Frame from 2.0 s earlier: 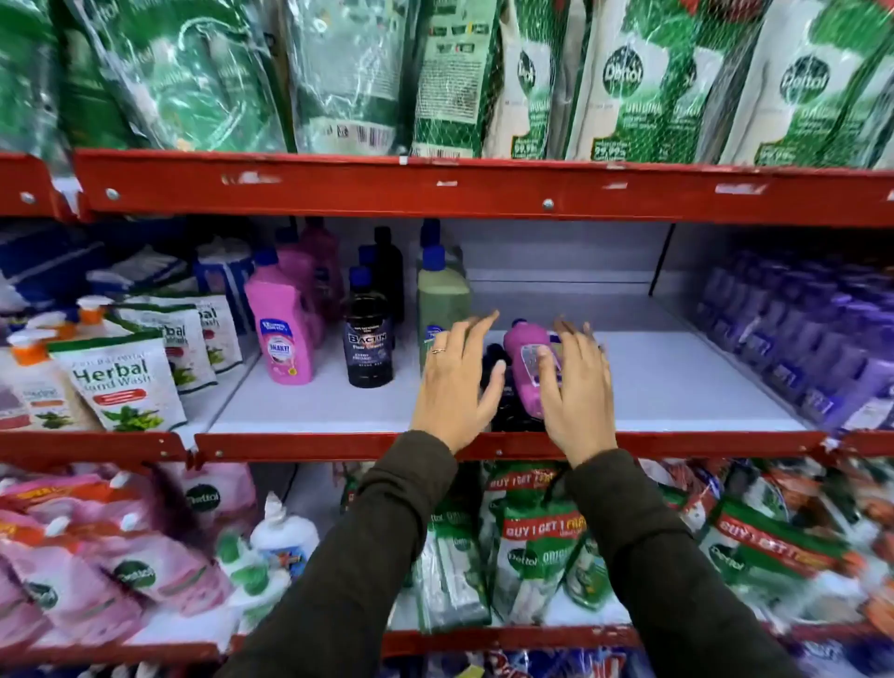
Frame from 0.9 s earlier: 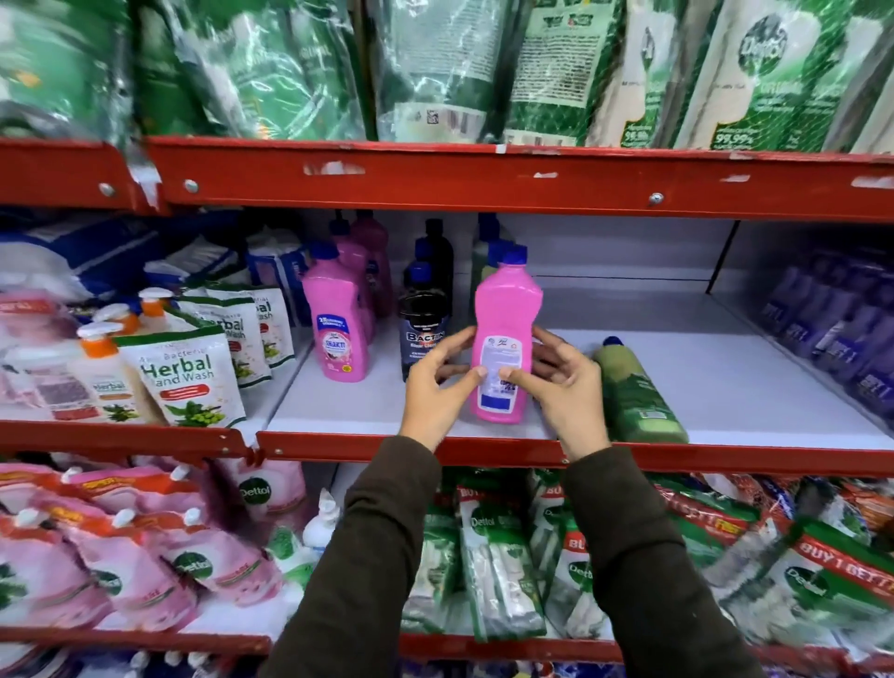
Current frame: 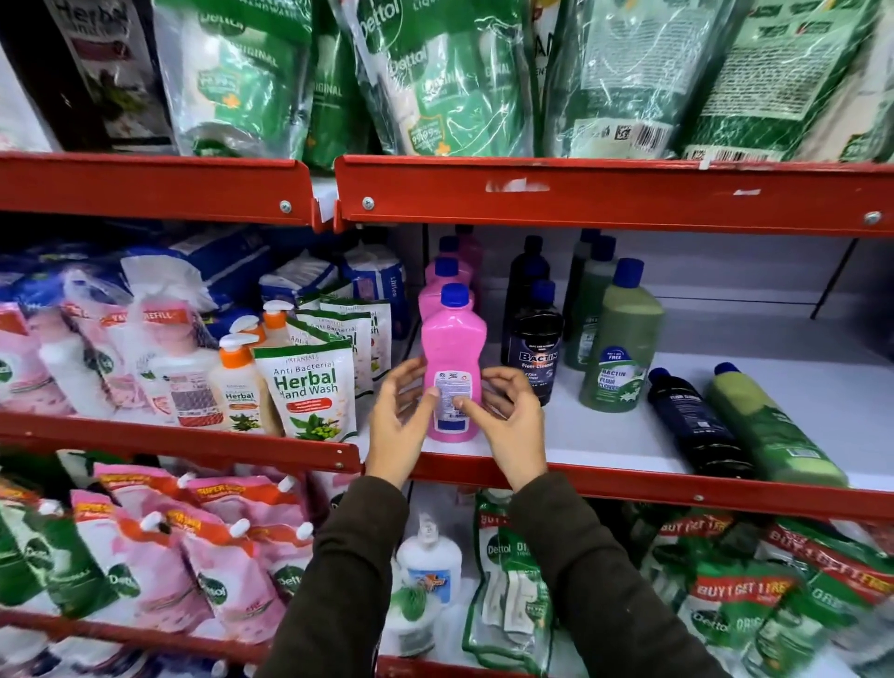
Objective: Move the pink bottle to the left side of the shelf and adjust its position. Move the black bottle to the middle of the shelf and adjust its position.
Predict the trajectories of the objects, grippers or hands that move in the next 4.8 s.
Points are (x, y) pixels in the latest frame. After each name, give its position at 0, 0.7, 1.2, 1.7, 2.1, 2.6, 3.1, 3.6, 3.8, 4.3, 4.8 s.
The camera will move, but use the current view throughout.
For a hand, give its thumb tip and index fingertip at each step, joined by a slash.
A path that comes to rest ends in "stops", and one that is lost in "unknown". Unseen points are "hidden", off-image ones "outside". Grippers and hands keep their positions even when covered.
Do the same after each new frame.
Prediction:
black bottle with blue cap: (696, 426) (696, 426) (696, 426) (696, 426) (694, 421) (702, 407) (626, 371) (550, 384) stops
left hand: (435, 389)/(424, 362) (420, 388)/(428, 389) (413, 386)/(420, 366) (487, 390)/(479, 364) (673, 412)/(648, 418) (708, 420)/(683, 412) (611, 404)/(597, 371) (537, 415)/(529, 385) (513, 400)/(522, 395) (543, 396)/(524, 360) (514, 387)/(518, 379)
right hand: (458, 405)/(484, 374) (441, 422)/(461, 390) (452, 412)/(465, 372) (587, 399)/(593, 367) (728, 434)/(721, 431) (732, 418)/(729, 420) (642, 403)/(649, 374) (568, 419)/(577, 390) (566, 419)/(581, 397) (543, 440)/(555, 401) (560, 420)/(571, 395)

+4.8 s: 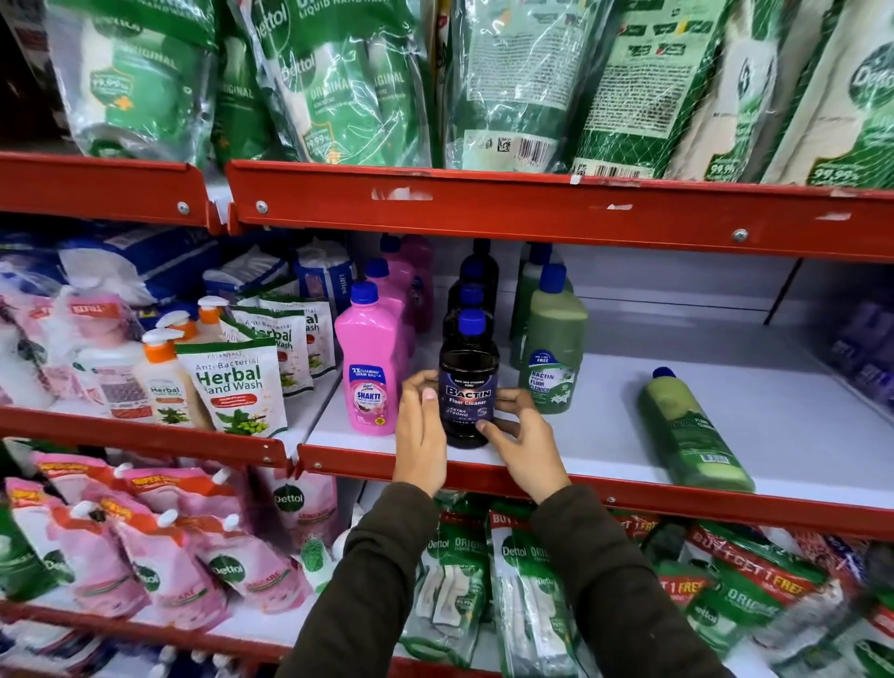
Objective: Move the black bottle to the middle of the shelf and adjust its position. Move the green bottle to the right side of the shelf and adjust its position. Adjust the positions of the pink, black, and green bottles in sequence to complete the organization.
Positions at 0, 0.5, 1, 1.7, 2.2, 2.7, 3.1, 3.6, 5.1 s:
green bottle with blue cap: (691, 433) (691, 433) (681, 427) (610, 382) (570, 382) (563, 386) (563, 384) (571, 393) (570, 397)
left hand: (430, 387)/(440, 379) (476, 420)/(470, 391) (688, 428)/(635, 418) (584, 428)/(568, 376) (531, 405)/(537, 388) (550, 408)/(533, 372) (533, 398)/(537, 381) (508, 402)/(530, 383) (401, 399)/(433, 378)
right hand: (481, 421)/(492, 396) (541, 423)/(556, 404) (709, 441)/(715, 437) (613, 434)/(637, 385) (583, 433)/(598, 401) (560, 442)/(568, 403) (565, 436)/(583, 403) (643, 416)/(612, 393) (518, 409)/(498, 385)

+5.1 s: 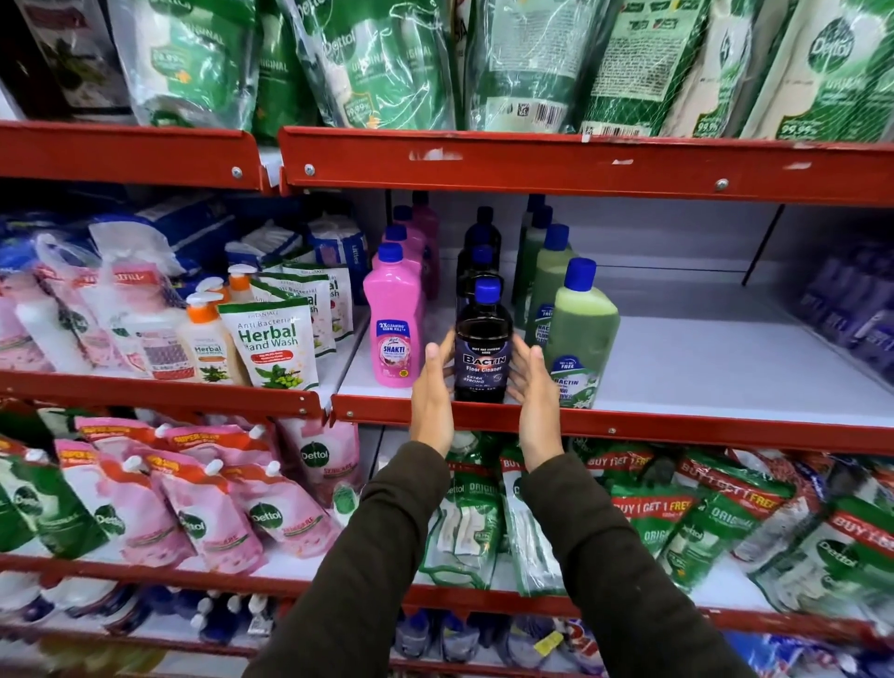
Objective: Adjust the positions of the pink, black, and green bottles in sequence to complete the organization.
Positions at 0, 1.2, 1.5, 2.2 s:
pink bottle with blue cap: (394, 317) (381, 333) stops
left hand: (434, 341)/(456, 327) (325, 342)/(360, 327) (333, 347)/(353, 326) (453, 371)/(451, 348)
right hand: (534, 348)/(513, 332) (420, 352)/(407, 335) (414, 360)/(409, 338) (500, 373)/(487, 357)

